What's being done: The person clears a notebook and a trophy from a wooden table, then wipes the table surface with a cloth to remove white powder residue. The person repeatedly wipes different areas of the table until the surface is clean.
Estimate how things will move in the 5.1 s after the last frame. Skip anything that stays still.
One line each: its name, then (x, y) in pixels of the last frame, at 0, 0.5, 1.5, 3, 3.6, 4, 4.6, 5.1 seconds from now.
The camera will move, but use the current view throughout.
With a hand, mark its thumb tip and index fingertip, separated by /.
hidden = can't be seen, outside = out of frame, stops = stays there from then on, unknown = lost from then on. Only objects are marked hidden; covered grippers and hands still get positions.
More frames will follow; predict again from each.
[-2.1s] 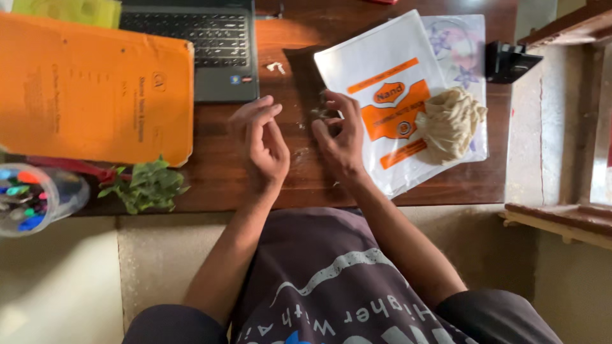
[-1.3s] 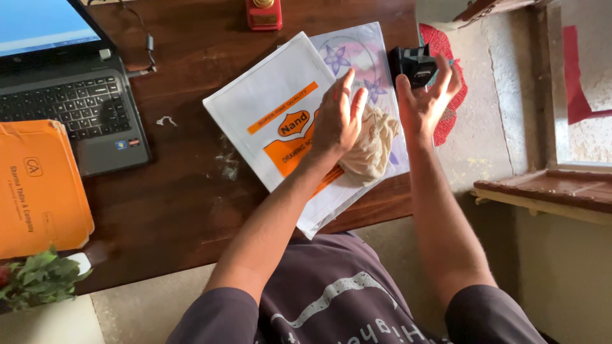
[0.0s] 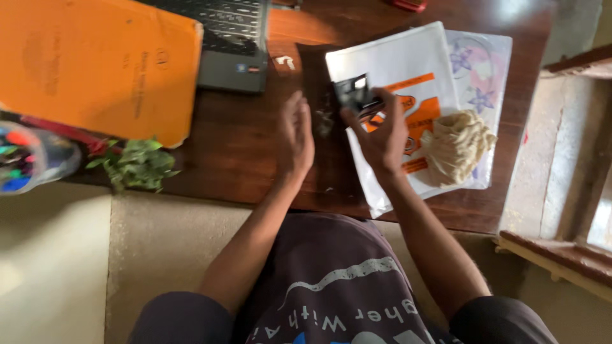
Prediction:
small black desk holder: (357, 96) (221, 126) (210, 139) stops
gold trophy with red base: (409, 4) (409, 4) (409, 4) (374, 32) (254, 139) (240, 158) (266, 112) (215, 95)
left hand: (303, 105)/(299, 90) (197, 125)/(193, 112) (325, 88)/(320, 68) (367, 51)/(359, 34) (249, 152)/(237, 140) (223, 164)/(220, 157) (247, 122)/(242, 113) (203, 105)/(176, 82)
right hand: (345, 112)/(376, 91) (219, 144)/(233, 119) (359, 100)/(377, 75) (376, 56)/(383, 35) (268, 148)/(268, 138) (242, 171)/(261, 137) (265, 128)/(269, 102) (227, 118)/(232, 90)

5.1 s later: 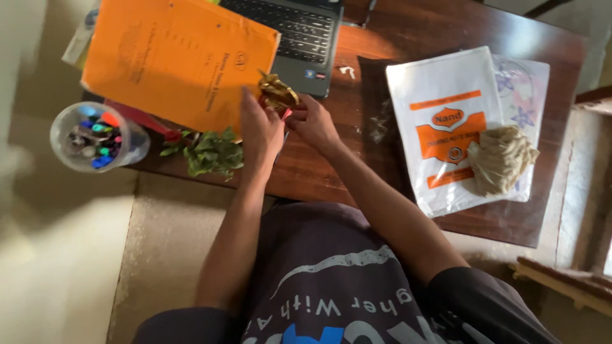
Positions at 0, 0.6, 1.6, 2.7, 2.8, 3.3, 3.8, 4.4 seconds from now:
gold trophy with red base: (275, 97) (260, 107) stops
white and orange drawing notebook: (448, 131) (448, 131) (502, 134) (482, 129) stops
crumpled beige cloth: (501, 159) (501, 159) (502, 169) (466, 170) (447, 176) (415, 198) stops
dark brown card case: hidden hidden (413, 159) (440, 158) (442, 152) (562, 111) (561, 125) (510, 199)
left hand: (268, 104)/(245, 82) (402, 154)/(399, 128) (474, 139)/(475, 120) (436, 179)/(435, 136) (435, 171)/(434, 129) (529, 135)/(515, 84) (537, 153)/(534, 96) (470, 124)/(438, 113)
right hand: (285, 119)/(290, 94) (436, 143)/(447, 126) (515, 147)/(521, 146) (487, 156)/(499, 142) (473, 162)/(475, 146) (502, 149)/(496, 145) (513, 137)/(516, 123) (528, 131)/(517, 145)

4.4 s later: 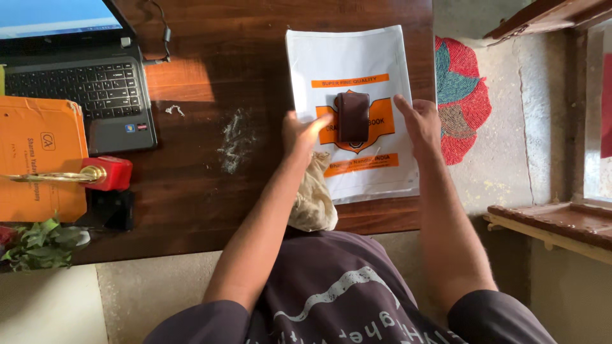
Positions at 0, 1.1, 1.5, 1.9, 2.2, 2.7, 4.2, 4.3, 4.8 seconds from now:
white and orange drawing notebook: (352, 115) (259, 63) (254, 95) (262, 124) (264, 125) (265, 121) (257, 127) (255, 127) (213, 117)
dark brown card case: (353, 117) (353, 117) (353, 117) (353, 117) (352, 193) (362, 186) (251, 147) (252, 145) (211, 145)
left hand: (327, 116)/(299, 110) (216, 92)/(224, 82) (220, 125)/(227, 111) (248, 150)/(253, 144) (250, 150)/(255, 145) (249, 151)/(254, 144) (250, 152)/(246, 146) (247, 152)/(242, 148) (193, 168)/(191, 141)
right hand: (396, 100)/(402, 115) (291, 13)/outside (293, 45)/(296, 17) (354, 159)/(354, 152) (337, 216)/(342, 180) (344, 207)/(365, 170) (254, 166)/(256, 139) (268, 159)/(276, 136) (302, 154)/(305, 139)

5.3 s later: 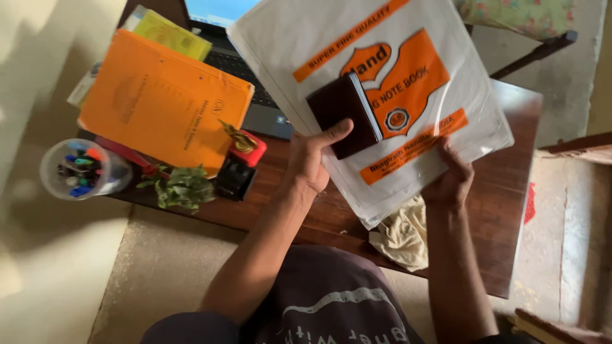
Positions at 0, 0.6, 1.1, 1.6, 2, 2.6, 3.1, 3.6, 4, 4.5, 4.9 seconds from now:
white and orange drawing notebook: (373, 91) outside (167, 43) (184, 56) (181, 80) stops
crumpled beige cloth: (402, 232) (402, 232) (402, 232) (402, 232) (402, 232) (423, 211) (410, 196) (328, 199) (322, 205) (317, 186) (308, 168)
dark brown card case: (344, 116) (119, 0) (153, 67) (177, 79) (173, 91) stops
left hand: (346, 126)/(337, 103) outside (147, 61)/(158, 60) (175, 76)/(169, 89) (164, 99)/(136, 93) (297, 133)/(310, 132) (345, 176)/(345, 164) (303, 187)/(304, 189) (297, 188)/(297, 189) (274, 196)/(271, 186) (271, 195)/(273, 189)
right hand: (446, 143)/(442, 130) outside (219, 34)/(234, 28) (268, 59)/(276, 56) (353, 107)/(357, 100) (429, 194)/(435, 181) (435, 185)/(438, 182) (357, 201)/(360, 184) (359, 206)/(359, 189) (312, 196)/(336, 171) (279, 196)/(288, 163)

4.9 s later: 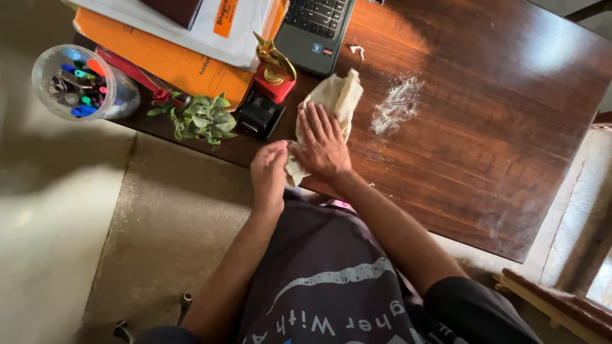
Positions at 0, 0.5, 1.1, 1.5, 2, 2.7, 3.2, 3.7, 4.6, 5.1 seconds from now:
crumpled beige cloth: (327, 117) (345, 114) (424, 129) (373, 166) (488, 99) (414, 189) (477, 144) (426, 199) (393, 101) (367, 115)
left hand: (284, 146)/(286, 139) (291, 143)/(294, 138) (290, 138)/(295, 133) (303, 136)/(308, 129) (341, 131)/(339, 122) (339, 130)/(338, 122) (341, 132)/(341, 124) (341, 130)/(340, 120) (326, 126)/(326, 116) (326, 129)/(330, 112)
right hand: (291, 147)/(305, 110) (341, 138)/(331, 117) (401, 146)/(394, 123) (342, 203)/(345, 175) (463, 98)/(458, 78) (383, 217)/(392, 190) (458, 147)/(457, 138) (404, 224)/(406, 203) (373, 130)/(367, 115) (346, 153)/(346, 126)

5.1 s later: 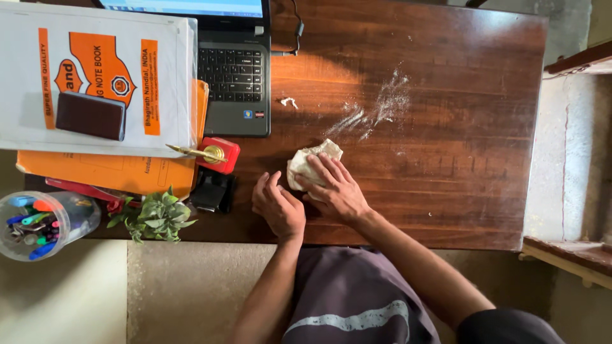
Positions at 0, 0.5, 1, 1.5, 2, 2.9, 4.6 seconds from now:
crumpled beige cloth: (314, 163) (328, 129) (318, 115) (292, 124) (301, 108) (307, 133) (351, 84)
left hand: (280, 188)/(278, 173) (285, 188)/(281, 174) (278, 174)/(276, 170) stops
right hand: (309, 199)/(299, 177) (329, 158)/(326, 136) (320, 147)/(304, 123) (308, 151)/(277, 140) (303, 143)/(288, 124) (311, 172)/(294, 151) (342, 89)/(338, 74)

